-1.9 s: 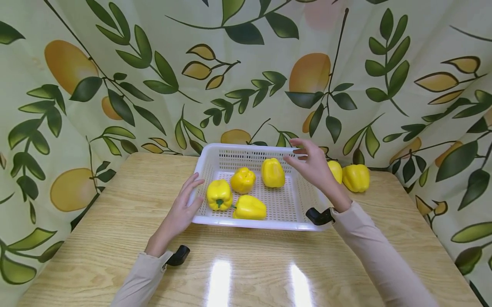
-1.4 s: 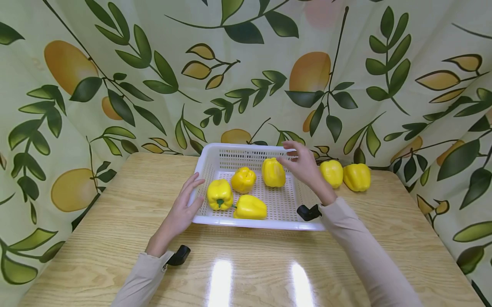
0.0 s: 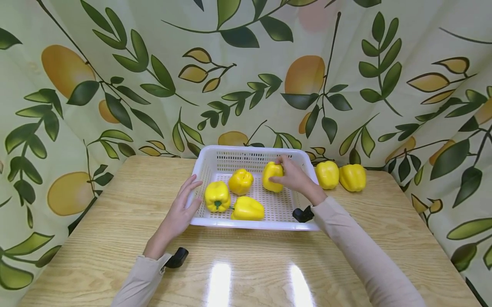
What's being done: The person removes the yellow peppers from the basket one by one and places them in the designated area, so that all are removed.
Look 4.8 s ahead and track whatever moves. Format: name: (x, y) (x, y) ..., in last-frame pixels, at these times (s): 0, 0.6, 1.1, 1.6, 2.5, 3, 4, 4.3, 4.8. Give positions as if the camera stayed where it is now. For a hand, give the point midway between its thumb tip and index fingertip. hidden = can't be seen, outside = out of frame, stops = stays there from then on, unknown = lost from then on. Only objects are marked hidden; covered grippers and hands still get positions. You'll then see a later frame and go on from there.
yellow bell pepper: (273, 177) (273, 176) (273, 179) (276, 184) (275, 177) (274, 174) (287, 164) (295, 158) (308, 157)
right hand: (275, 172) (274, 170) (274, 174) (277, 181) (277, 173) (276, 169) (290, 159) (297, 154) (312, 152)

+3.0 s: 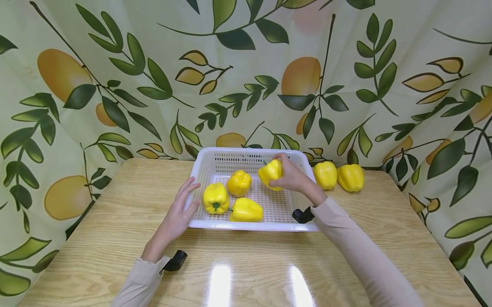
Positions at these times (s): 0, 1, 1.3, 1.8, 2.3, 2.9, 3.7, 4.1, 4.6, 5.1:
yellow bell pepper: (272, 175) (284, 164) (292, 159) (305, 157) (320, 159) (334, 161) (355, 163) (365, 165) (375, 168) (376, 171)
right hand: (274, 170) (287, 160) (295, 155) (309, 153) (324, 154) (337, 156) (361, 157) (372, 158) (383, 162) (384, 165)

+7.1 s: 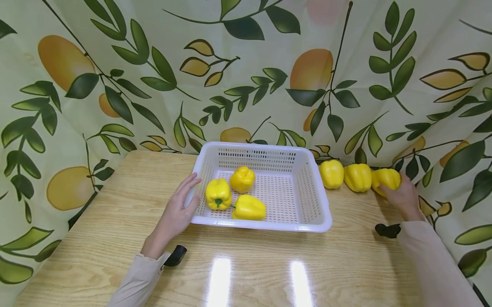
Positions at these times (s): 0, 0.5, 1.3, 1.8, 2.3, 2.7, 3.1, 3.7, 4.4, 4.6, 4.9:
right hand: (399, 179) (397, 182) (403, 177) (396, 171) (387, 171) (377, 172) (371, 173) (357, 176) (338, 181) (333, 182) (320, 185)

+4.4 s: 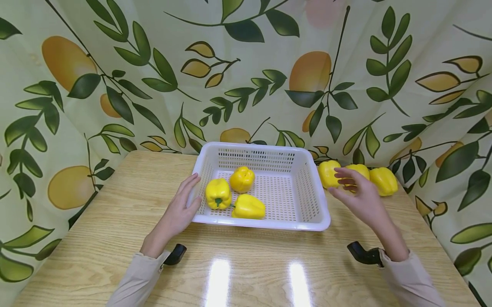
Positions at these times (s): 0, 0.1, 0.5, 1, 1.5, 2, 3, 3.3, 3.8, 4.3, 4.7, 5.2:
yellow bell pepper: (250, 207) (250, 207) (250, 207) (250, 207) (250, 207) (250, 207) (251, 207) (252, 207) (254, 206) (255, 204) (258, 200) (266, 198)
right hand: (336, 180) (331, 182) (318, 184) (296, 190) (274, 196) (258, 200) (249, 207) (252, 207) (253, 206) (255, 204) (259, 201) (268, 199)

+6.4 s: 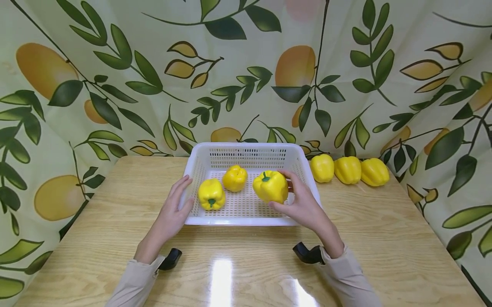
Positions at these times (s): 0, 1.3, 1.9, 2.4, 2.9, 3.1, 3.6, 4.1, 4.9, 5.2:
yellow bell pepper: (271, 187) (283, 182) (307, 175) (326, 172) (334, 176) (333, 179) (331, 188) (331, 193) stops
right hand: (277, 188) (287, 181) (312, 173) (333, 169) (340, 171) (340, 173) (338, 183) (336, 188) (337, 186) (338, 183)

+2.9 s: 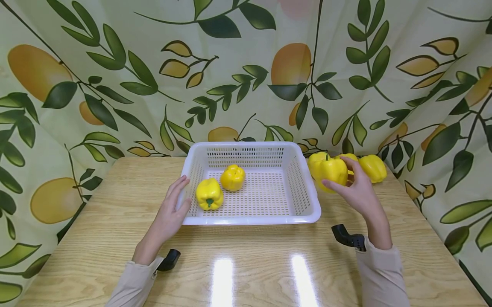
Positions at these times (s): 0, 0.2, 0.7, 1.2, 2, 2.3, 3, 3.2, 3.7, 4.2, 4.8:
yellow bell pepper: (331, 174) (330, 177) (329, 186) (329, 191) stops
right hand: (337, 169) (337, 171) (336, 181) (334, 186) (335, 184) (335, 181) (335, 177) (335, 176) (333, 174) (331, 172) (313, 177)

